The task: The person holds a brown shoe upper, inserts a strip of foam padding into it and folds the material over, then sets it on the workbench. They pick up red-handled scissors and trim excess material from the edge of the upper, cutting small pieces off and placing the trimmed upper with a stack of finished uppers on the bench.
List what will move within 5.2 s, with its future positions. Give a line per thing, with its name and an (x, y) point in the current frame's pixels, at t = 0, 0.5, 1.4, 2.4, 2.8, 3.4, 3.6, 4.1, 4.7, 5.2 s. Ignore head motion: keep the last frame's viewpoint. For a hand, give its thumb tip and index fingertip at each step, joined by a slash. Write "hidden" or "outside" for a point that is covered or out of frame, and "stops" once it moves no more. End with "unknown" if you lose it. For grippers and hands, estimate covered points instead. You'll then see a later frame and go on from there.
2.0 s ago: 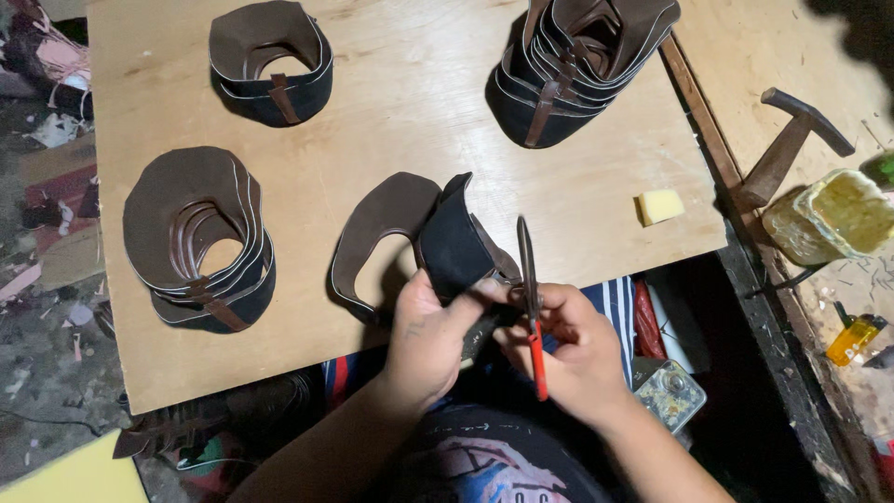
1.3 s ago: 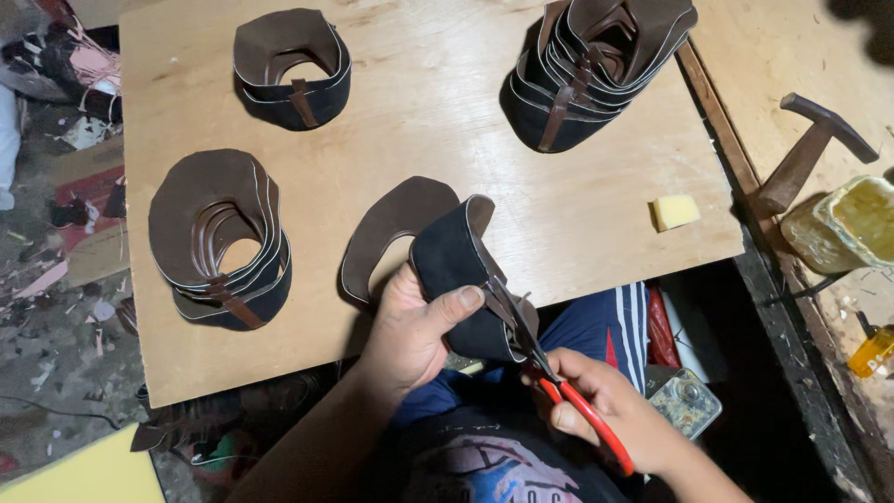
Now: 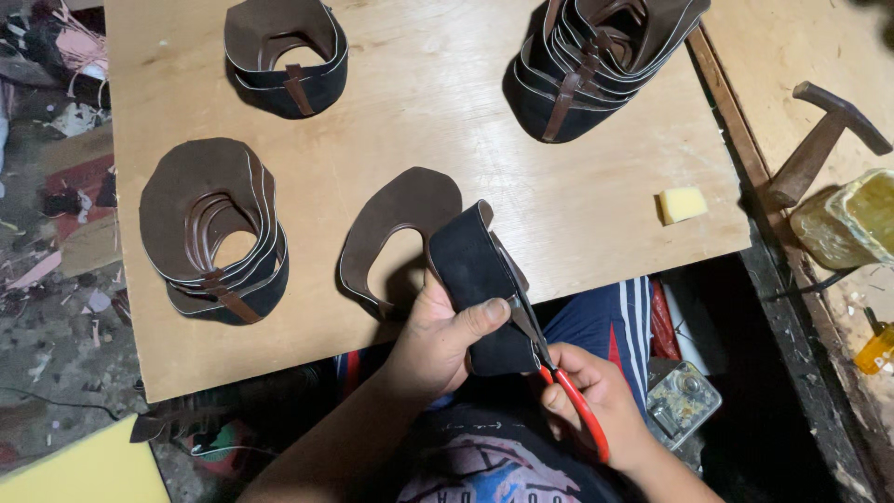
red-handled scissors: (539, 349) (541, 350) (555, 352) (633, 309) (613, 316) (622, 348) (591, 377) (586, 373) (545, 374) (551, 373)
black and brown shoe upper: (478, 288) (485, 292) (482, 264) (515, 285) (510, 291) (471, 224) (461, 202) (481, 216) (545, 285) (533, 287)
left hand: (502, 309)/(485, 233) (507, 322)/(496, 257) (516, 296)/(495, 225) (537, 340)/(543, 275) (521, 331)/(533, 275) (490, 325)/(491, 293) (458, 312)/(466, 284) (459, 340)/(472, 280) (465, 289)/(462, 286) (471, 319)/(460, 306)
right hand: (547, 391)/(530, 373) (543, 388)/(528, 368) (541, 396)/(543, 352) (563, 360)/(586, 309) (560, 371)/(571, 320) (603, 403)/(595, 327) (586, 429)/(580, 375) (592, 429)/(592, 377) (549, 416)/(550, 391) (564, 404)/(552, 389)

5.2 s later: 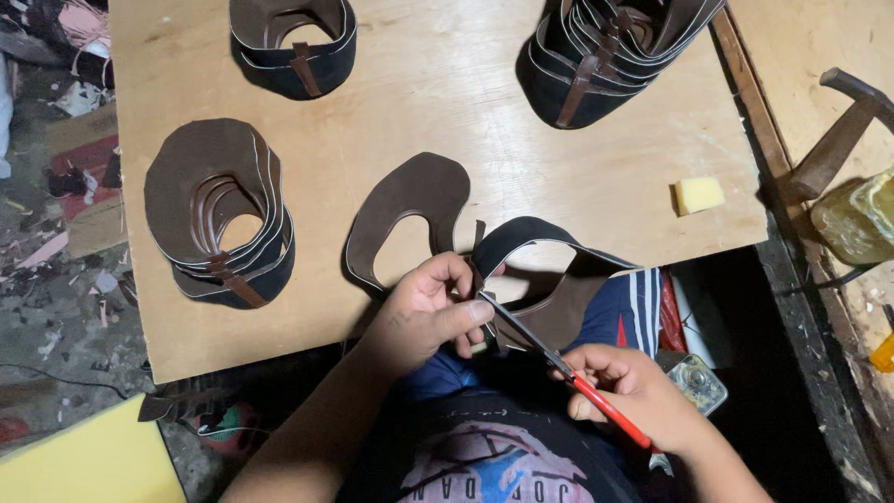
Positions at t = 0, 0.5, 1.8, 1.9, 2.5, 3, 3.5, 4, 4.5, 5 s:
red-handled scissors: (557, 363) (552, 363) (595, 289) (581, 299) (541, 322) (578, 277) (547, 348) (542, 357) stops
black and brown shoe upper: (542, 277) (512, 256) (483, 242) (486, 244) (495, 241) (497, 251) (433, 207) (441, 218) (449, 219) (451, 219)
left hand: (478, 308)/(468, 294) (463, 286)/(462, 265) (498, 304)/(504, 305) (501, 306)/(506, 307) (507, 329)/(517, 314) (501, 319)/(507, 307) (444, 273)/(451, 260) (449, 280)/(453, 273) (444, 284)/(448, 276) (452, 289)/(457, 286)
right hand: (570, 395)/(557, 380) (562, 402)/(551, 383) (551, 329)/(568, 290) (545, 330)/(565, 292) (536, 344)/(558, 308) (544, 316)/(561, 284) (541, 395)/(548, 348) (541, 399)/(543, 372) (545, 405)/(539, 375) (547, 401)/(537, 383)

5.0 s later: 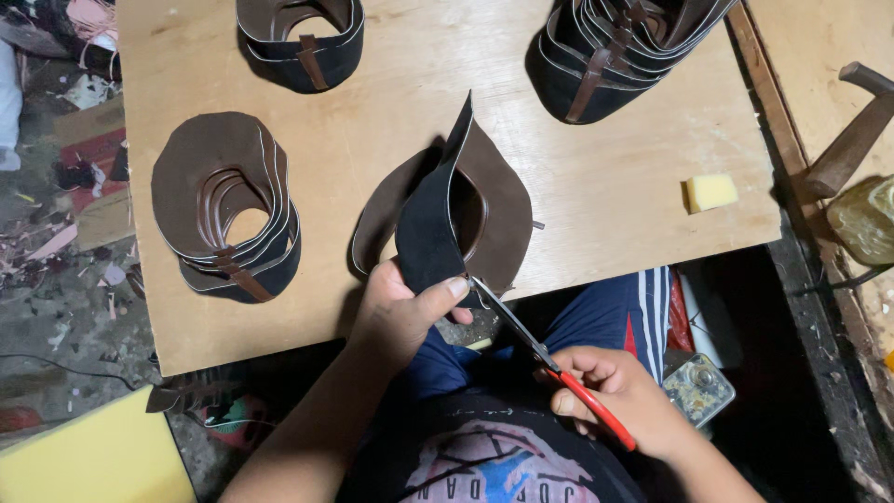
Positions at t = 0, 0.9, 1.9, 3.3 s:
red-handled scissors: (545, 358) (586, 333) (563, 342) (547, 339)
black and brown shoe upper: (458, 215) (406, 195) (426, 377) (433, 374)
left hand: (459, 286)/(464, 283) (470, 315)/(468, 288) (437, 289)/(428, 274) (445, 285)/(429, 256)
right hand: (552, 399)/(543, 381) (563, 376)/(582, 325) (549, 388)/(580, 344) (548, 374)/(568, 333)

